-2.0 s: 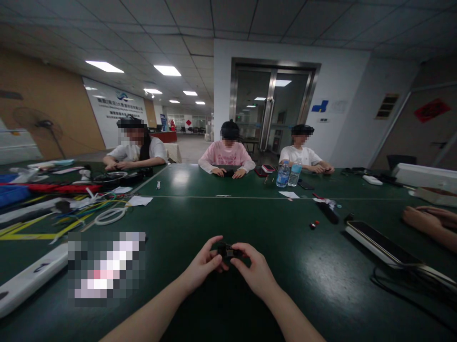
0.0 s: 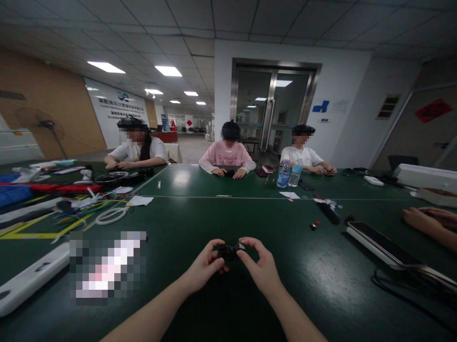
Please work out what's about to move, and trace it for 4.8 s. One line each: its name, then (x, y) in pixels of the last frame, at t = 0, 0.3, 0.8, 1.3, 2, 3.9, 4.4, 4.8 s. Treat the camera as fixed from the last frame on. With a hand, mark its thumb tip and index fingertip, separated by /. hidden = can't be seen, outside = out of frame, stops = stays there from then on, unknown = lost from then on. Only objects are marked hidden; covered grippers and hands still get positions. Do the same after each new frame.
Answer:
small black electronic module: (227, 252) (228, 251) (227, 251) (228, 253) (227, 253) (232, 248) (236, 244) (236, 243)
small square silver-black component: (241, 247) (250, 240) (263, 234) (264, 236) (239, 249) (234, 251) (239, 247) (240, 246)
left hand: (225, 259)/(225, 245) (224, 256)/(225, 244) (224, 256)/(224, 246) (223, 257)/(224, 247) (226, 260)/(225, 247) (221, 234)/(215, 220) unknown
right hand: (240, 251)/(240, 244) (248, 245)/(249, 236) (260, 238)/(264, 226) (260, 238)/(264, 228) (240, 253)/(239, 244) (237, 258)/(237, 241) (241, 255)/(242, 238) (241, 255)/(242, 237)

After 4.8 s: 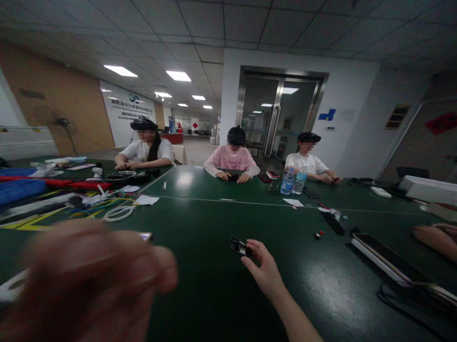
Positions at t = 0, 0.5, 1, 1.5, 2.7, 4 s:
small black electronic module: (239, 248) (235, 252) (231, 258) stops
small square silver-black component: (243, 251) (238, 254) (236, 260) (236, 263) (246, 254) (253, 247)
right hand: (243, 260)/(245, 242) (241, 263)/(240, 246) (239, 267)/(235, 254) (235, 273)/(234, 262) (245, 257)/(244, 250) (250, 251)/(251, 244)

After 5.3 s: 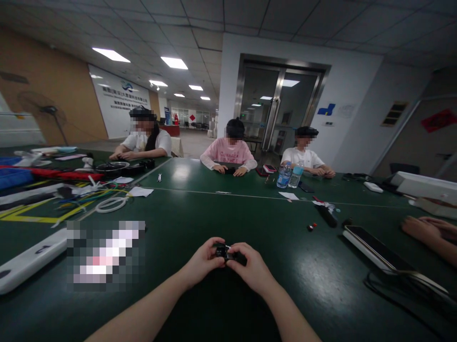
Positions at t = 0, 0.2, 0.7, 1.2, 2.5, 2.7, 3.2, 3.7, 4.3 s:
small square silver-black component: (229, 252) (228, 252) (228, 250) (228, 250) (230, 250) (231, 251) (231, 251) (236, 245) (247, 238)
left hand: (226, 261)/(225, 243) (223, 257)/(223, 240) (225, 257)/(224, 240) (224, 257)/(224, 243) (224, 256)/(225, 242) (225, 257)/(225, 240) (225, 257)/(225, 242) (225, 255)/(224, 241) (221, 249)/(223, 241)
right hand: (230, 263)/(228, 255) (231, 261)/(225, 249) (233, 257)/(231, 240) (232, 256)/(231, 241) (231, 257)/(229, 247) (231, 257)/(230, 250) (231, 258)/(230, 251) (236, 250)/(235, 243) (244, 242)/(245, 236)

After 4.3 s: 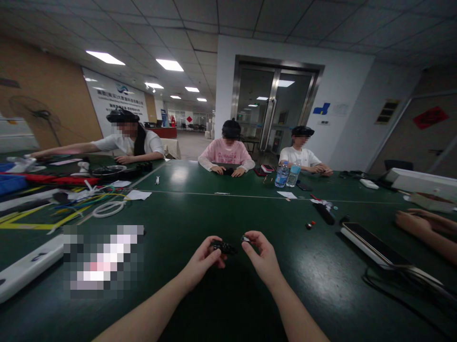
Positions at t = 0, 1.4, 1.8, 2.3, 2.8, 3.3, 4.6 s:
small square silver-black component: (246, 238) (254, 234) (254, 234) (241, 243) (230, 252) (231, 252) (229, 257)
left hand: (221, 250)/(222, 242) (222, 253)/(222, 240) (224, 257)/(223, 244) (223, 256)/(223, 239) (224, 258)/(225, 244) (225, 258)/(226, 245) (224, 255)/(225, 247)
right hand: (243, 242)/(244, 236) (250, 238)/(252, 230) (249, 238)/(251, 231) (240, 248)/(239, 239) (229, 261)/(227, 252) (232, 260)/(228, 253) (230, 264)/(227, 257)

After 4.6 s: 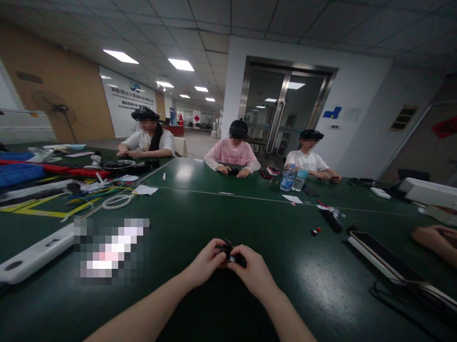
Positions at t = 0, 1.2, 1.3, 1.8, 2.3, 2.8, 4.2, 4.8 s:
small black electronic module: (228, 253) (226, 245) (225, 246) (218, 257) (218, 258) (219, 257) stops
small square silver-black component: (232, 257) (229, 248) (227, 249) (221, 259) (222, 261) (223, 259) (231, 253) (250, 242)
left hand: (227, 255)/(228, 247) (215, 237)/(227, 241) (215, 238)/(230, 243) (212, 235)/(229, 244) (214, 238)/(227, 248) (219, 247)/(229, 249) (215, 243)/(225, 245) (216, 241)/(229, 247)
right hand: (233, 264)/(230, 257) (233, 257)/(233, 238) (232, 258)/(230, 240) (228, 268)/(221, 248) (228, 269)/(222, 260) (228, 268)/(223, 258) (232, 259)/(229, 251) (247, 246)/(247, 238)

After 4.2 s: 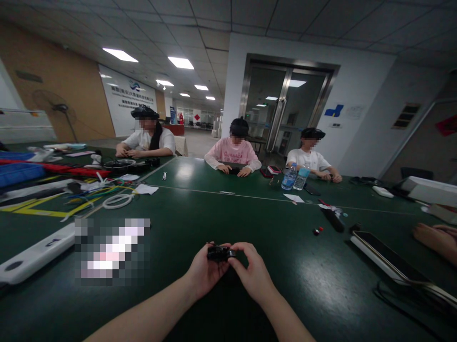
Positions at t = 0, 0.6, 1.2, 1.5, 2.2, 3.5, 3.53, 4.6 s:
small black electronic module: (219, 254) (220, 254) (220, 254) (220, 254) (220, 257) (230, 253) (230, 253) (221, 255)
small square silver-black component: (232, 253) (251, 242) (259, 238) (251, 242) (223, 259) (233, 254) (232, 254) (227, 258)
left hand: (216, 243)/(226, 245) (217, 241)/(230, 247) (217, 242)/(230, 247) (216, 242)/(230, 247) (218, 244)/(225, 250) (224, 244)/(226, 240) (225, 246)/(227, 239) (221, 264)/(226, 249)
right hand: (233, 260)/(230, 251) (248, 247)/(249, 238) (257, 242)/(256, 234) (248, 247)/(249, 238) (223, 268)/(221, 259) (232, 262)/(232, 248) (232, 263)/(231, 249) (230, 268)/(228, 256)

